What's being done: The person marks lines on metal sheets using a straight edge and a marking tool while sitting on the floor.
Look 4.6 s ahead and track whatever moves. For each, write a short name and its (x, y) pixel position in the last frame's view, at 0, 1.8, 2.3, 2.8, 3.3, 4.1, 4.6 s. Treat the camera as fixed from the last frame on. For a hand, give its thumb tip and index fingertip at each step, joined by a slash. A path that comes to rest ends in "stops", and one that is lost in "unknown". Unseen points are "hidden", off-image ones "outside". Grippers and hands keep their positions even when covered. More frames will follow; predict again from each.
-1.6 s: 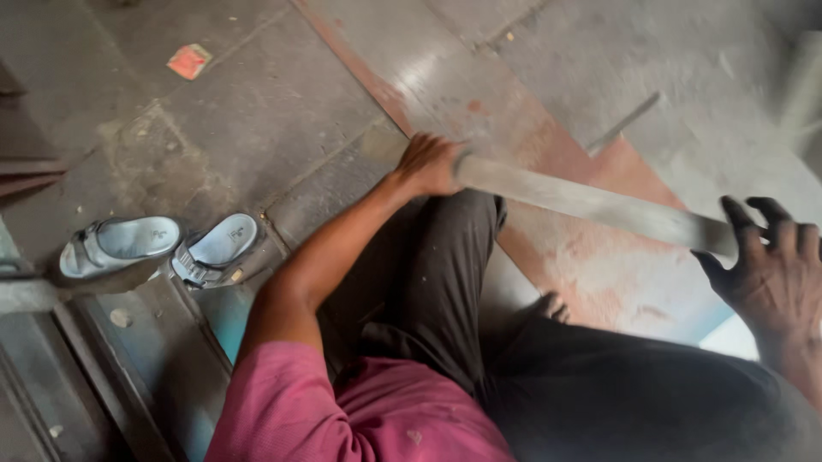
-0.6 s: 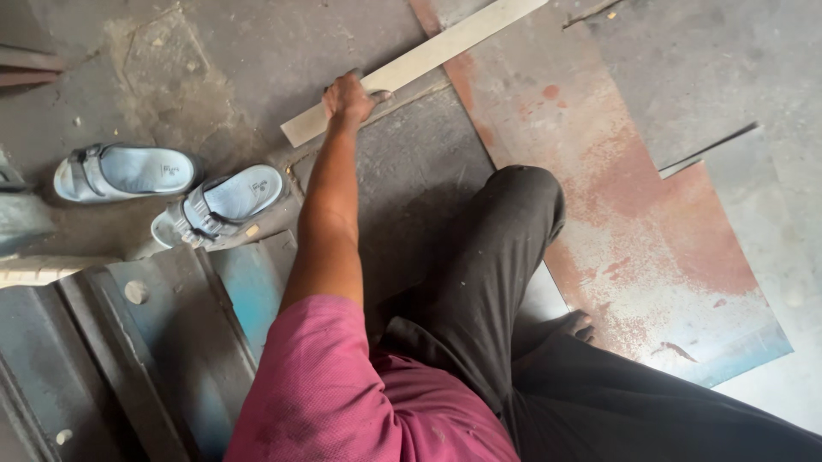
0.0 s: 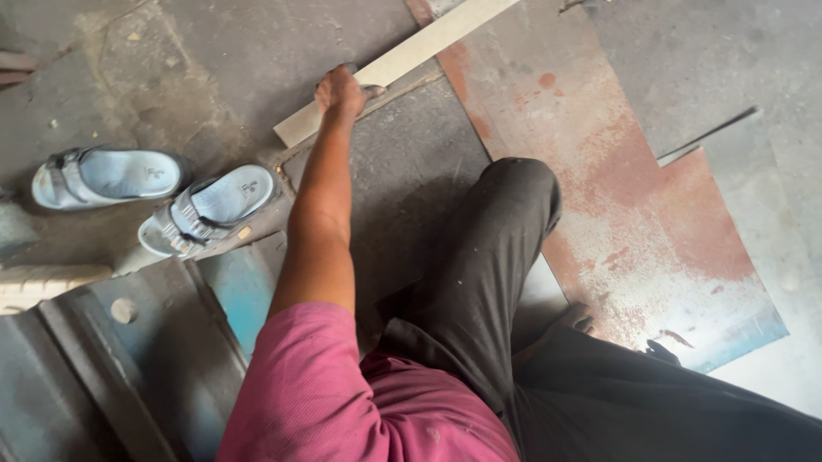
steel L-shaped square: (430, 42) outside (705, 319) (708, 325) (714, 319) (716, 313) (709, 329)
left hand: (383, 93)/(346, 79) outside (593, 278)/(628, 259) (587, 262)/(613, 258) (580, 252)/(601, 256) stops
right hand: (615, 271)/(637, 265) outside (616, 349)/(655, 322) (637, 354)/(650, 331) (638, 352)/(647, 331) (634, 352)/(641, 332) (633, 359)/(641, 339)

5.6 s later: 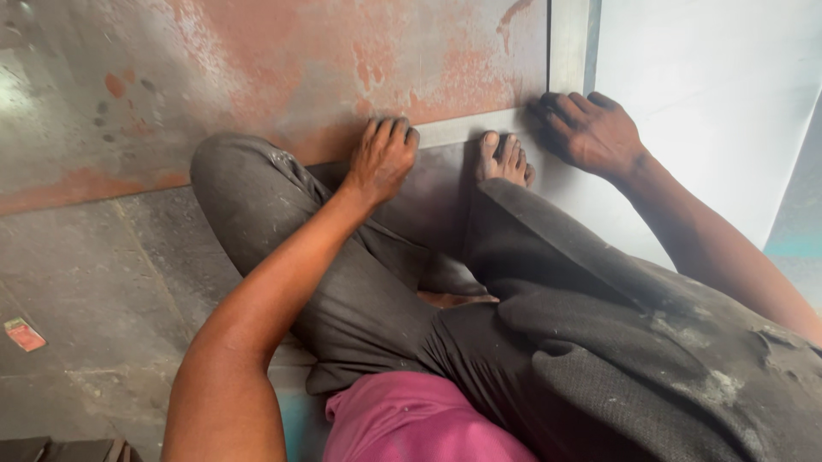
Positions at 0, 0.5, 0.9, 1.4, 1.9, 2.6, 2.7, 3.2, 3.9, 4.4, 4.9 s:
steel L-shaped square: (569, 38) (563, 21) outside (558, 55) (559, 72) outside outside outside outside outside outside
small metal scriber: hidden hidden hidden hidden hidden hidden (580, 73) outside (599, 135) outside (592, 152)
left hand: (399, 150)/(406, 135) (396, 150)/(402, 136) (393, 147)/(398, 129) (393, 137)/(396, 124) (392, 138)/(401, 123) (396, 146)/(406, 125) (401, 145)/(412, 123) (559, 0)/outside (566, 31)/outside (553, 30)/outside (560, 41)/outside
right hand: (552, 141)/(544, 110) (551, 125)/(537, 97) (587, 75)/(588, 40) (552, 126)/(543, 96) (559, 124)/(549, 99) (573, 110)/(554, 87) (586, 107)/(578, 78) outside (610, 155)/(591, 121) outside (610, 160)/(592, 132)

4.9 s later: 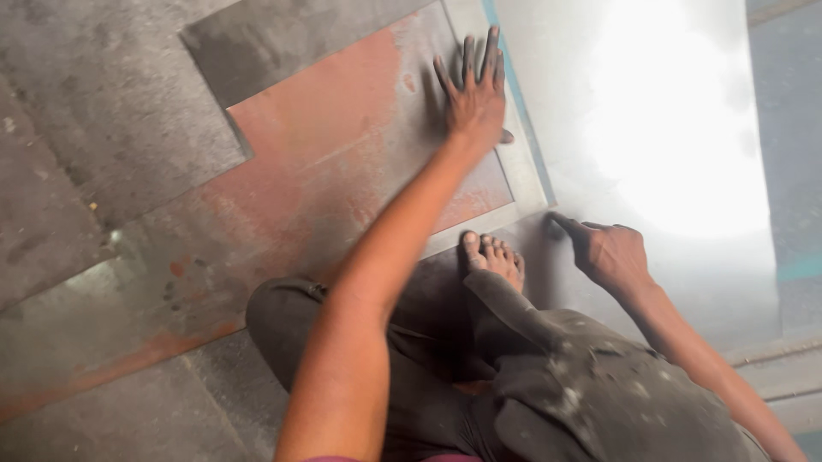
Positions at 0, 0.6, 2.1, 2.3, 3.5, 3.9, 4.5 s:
steel L-shaped square: (478, 45) (458, 73) (423, 187) (392, 164) (401, 141) (396, 140) (393, 140)
small metal scriber: (563, 225) (595, 251) outside (587, 11) (467, 151) (461, 149) (454, 141)
left hand: (508, 139)/(491, 47) (465, 105)/(480, 65) (348, 232)/(289, 201) (319, 228)/(276, 201) (329, 183)/(303, 160) stops
right hand: (580, 229)/(557, 207) (589, 258)/(598, 231) outside (577, 22)/outside (466, 158)/(460, 146) (458, 152)/(456, 142) (456, 142)/(451, 140)

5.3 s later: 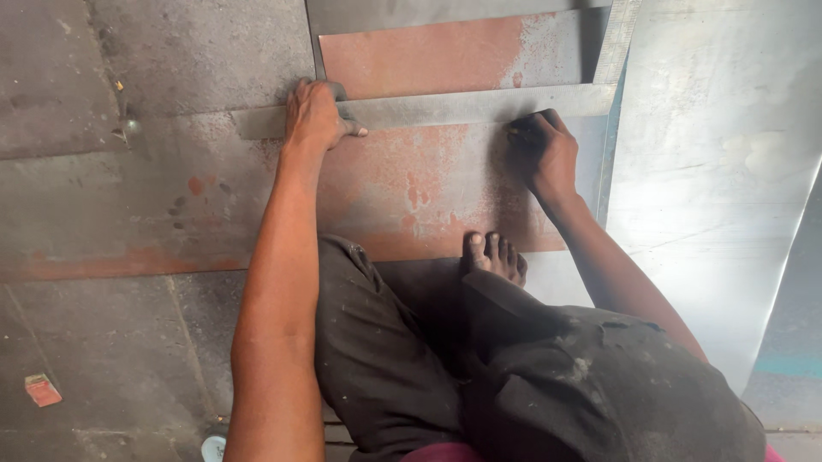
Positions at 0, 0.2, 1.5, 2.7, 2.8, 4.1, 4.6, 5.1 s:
steel L-shaped square: (443, 108) (438, 113) (366, 125) (374, 122) (371, 121) (370, 123) (381, 128) (440, 108)
small metal scriber: (519, 131) (517, 135) (513, 168) (510, 133) (510, 133) (496, 149) (521, 155) (297, 104)
left hand: (363, 134)/(343, 106) (363, 134)/(343, 104) (283, 155)/(255, 124) (290, 147)/(258, 130) (289, 146)/(257, 125) (287, 149)/(256, 119) (261, 150)/(223, 119) (273, 137)/(242, 96)
right hand: (516, 139)/(515, 128) (510, 140)/(510, 134) (508, 191)/(502, 169) (514, 145)/(506, 144) (516, 157)/(509, 155) (497, 164)/(504, 114) (521, 175)/(519, 123) (300, 111)/(296, 106)

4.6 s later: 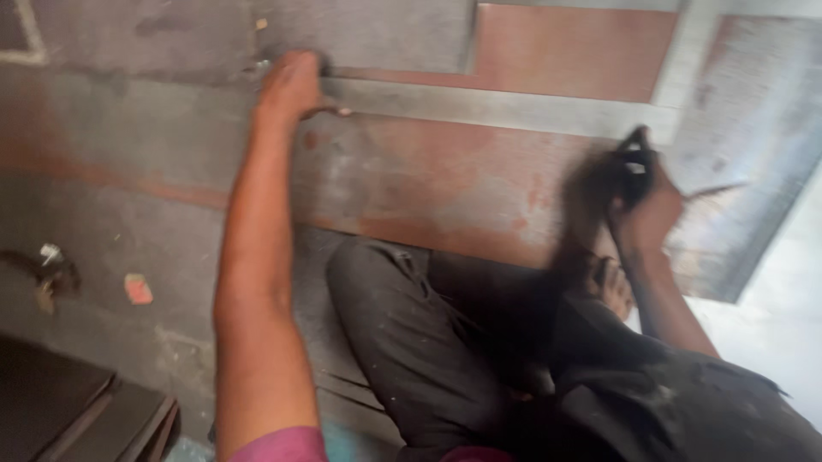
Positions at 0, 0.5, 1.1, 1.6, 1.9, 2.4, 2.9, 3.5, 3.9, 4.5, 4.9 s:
steel L-shaped square: (469, 107) (543, 95) (517, 83) (508, 87) (503, 88) (510, 88) (511, 83) (510, 92) (507, 93) (415, 85) (419, 85)
small metal scriber: (632, 164) (396, 74) (403, 103) (402, 102) (412, 180) (402, 116) (390, 101) (397, 112) (457, 128) (558, 154) (555, 157)
left hand: (343, 114)/(310, 77) (357, 102)/(332, 54) (363, 104)/(338, 63) unknown
right hand: (626, 186)/(641, 128) (397, 82)/(395, 77) (403, 111)/(400, 98) (406, 111)/(409, 110) (412, 194)/(414, 190) (400, 123)/(394, 108) (396, 106)/(396, 101) (395, 117)/(394, 108) (422, 220)/(413, 219) (544, 174)/(552, 159) (546, 178)/(551, 154)

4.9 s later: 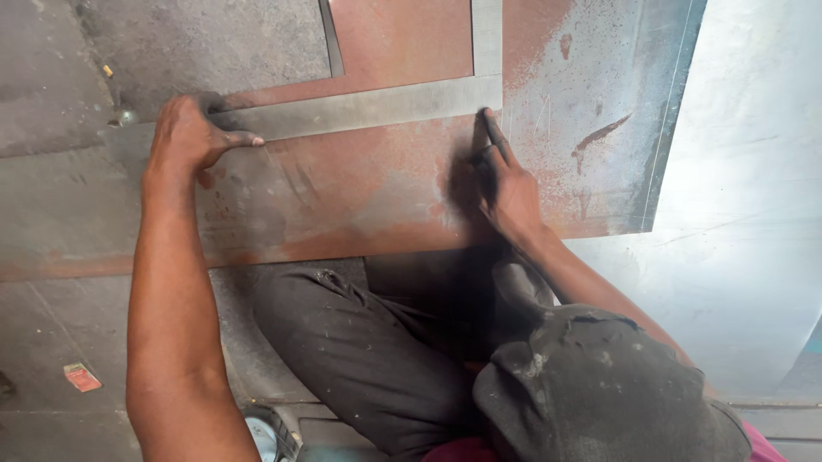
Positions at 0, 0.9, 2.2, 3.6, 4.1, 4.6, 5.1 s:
steel L-shaped square: (327, 113) (345, 88) (342, 88) (327, 98) (448, 126) (442, 111) (447, 115)
small metal scriber: (483, 157) (460, 108) (448, 98) (626, 157) (613, 167) (601, 177) (547, 137)
rusty notched metal sheet: (276, 186) (276, 186) (276, 186) (276, 186) (305, 117) (274, 111) (274, 111)
left hand: (261, 144)/(229, 115) (275, 112)/(229, 62) (273, 115)/(225, 55) (273, 150)/(233, 116) (394, 160)/(371, 133) (382, 149)/(359, 125) (390, 148)/(364, 123)
right hand: (479, 179)/(479, 154) (457, 113)/(452, 98) (451, 105)/(448, 98) (623, 165)/(624, 155) (591, 162)/(603, 119) (596, 185)/(599, 170) (549, 146)/(542, 133)

